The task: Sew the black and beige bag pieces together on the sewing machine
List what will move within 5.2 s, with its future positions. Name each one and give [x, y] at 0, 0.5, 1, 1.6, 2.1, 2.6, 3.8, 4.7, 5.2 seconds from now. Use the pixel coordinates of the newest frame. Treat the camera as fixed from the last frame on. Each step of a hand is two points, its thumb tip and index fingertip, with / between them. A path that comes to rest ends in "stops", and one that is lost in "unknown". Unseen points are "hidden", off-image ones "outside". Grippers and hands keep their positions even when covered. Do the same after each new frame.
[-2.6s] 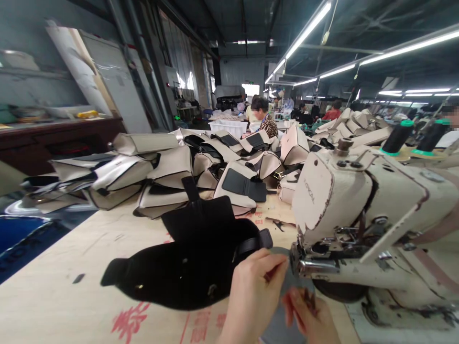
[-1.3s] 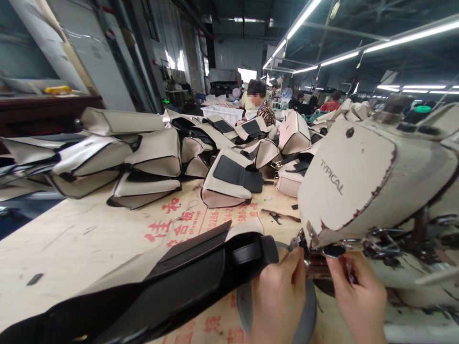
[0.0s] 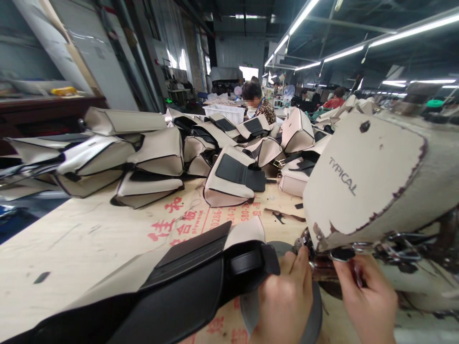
pink thread snips: [358, 276] [357, 277] [337, 273] [318, 269] [332, 280] [352, 295] [367, 321] [366, 287] [343, 272]
left hand: [305, 265]/[306, 249] [306, 264]/[308, 248] [298, 263]/[304, 246] [295, 270]/[302, 243] unknown
right hand: [337, 263]/[341, 269] [338, 263]/[341, 269] [325, 262]/[324, 263] [330, 266]/[321, 259] unknown

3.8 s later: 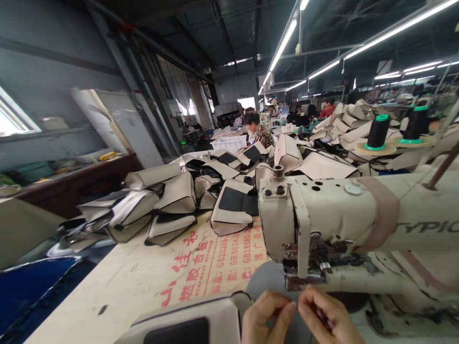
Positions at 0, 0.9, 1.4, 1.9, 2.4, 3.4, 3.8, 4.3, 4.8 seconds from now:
pink thread snips: [323, 318] [324, 291] [310, 281] [310, 279] [311, 280] [313, 283] [314, 282] [308, 290] [326, 308]
right hand: [300, 308]/[305, 324] [305, 281]/[306, 281] [300, 278]/[303, 278] [300, 275]/[304, 277] [297, 274]/[301, 279] [299, 277]/[301, 276] [297, 274]/[301, 280] [295, 287]/[296, 280] [310, 300]/[308, 282]

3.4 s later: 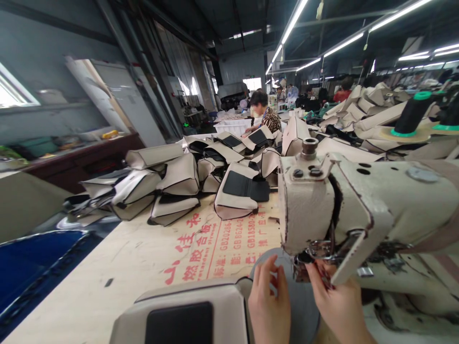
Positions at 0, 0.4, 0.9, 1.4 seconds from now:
pink thread snips: [326, 276] [327, 275] [319, 283] [339, 303]
left hand: [283, 272]/[281, 259] [287, 283]/[290, 276] [286, 282]/[290, 274] [282, 260]/[290, 255]
right hand: [311, 269]/[312, 267] [309, 266]/[311, 271] [306, 279]/[306, 271] [321, 293]/[319, 274]

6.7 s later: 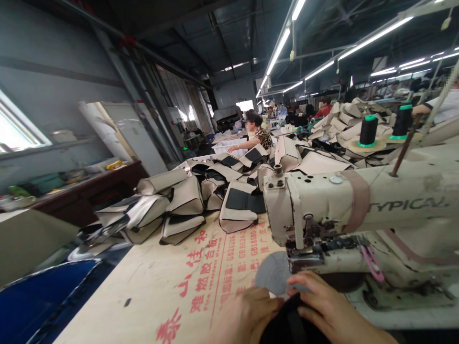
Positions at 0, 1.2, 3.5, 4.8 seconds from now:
black and beige bag: [288, 327] [287, 315] [251, 278] [236, 292]
left hand: [275, 309]/[285, 313] [280, 286]/[289, 289] [282, 280]/[284, 288] [280, 252]/[286, 269]
right hand: [300, 310]/[288, 299] [294, 287]/[286, 288] [292, 262]/[285, 267] [292, 263]/[289, 275]

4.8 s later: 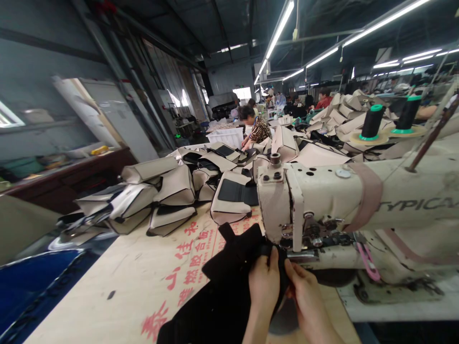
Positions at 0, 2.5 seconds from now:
right hand: [285, 261]/[281, 272] [338, 296]/[337, 278]

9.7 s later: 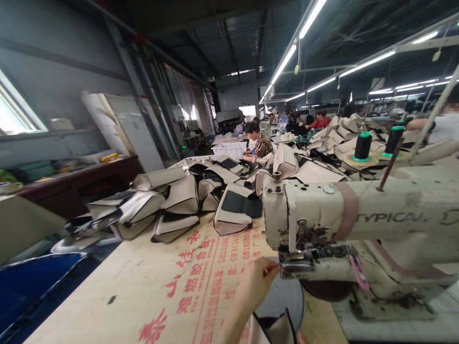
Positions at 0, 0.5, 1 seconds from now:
left hand: [277, 269]/[280, 267] [254, 267]/[256, 259] [263, 316]/[269, 291]

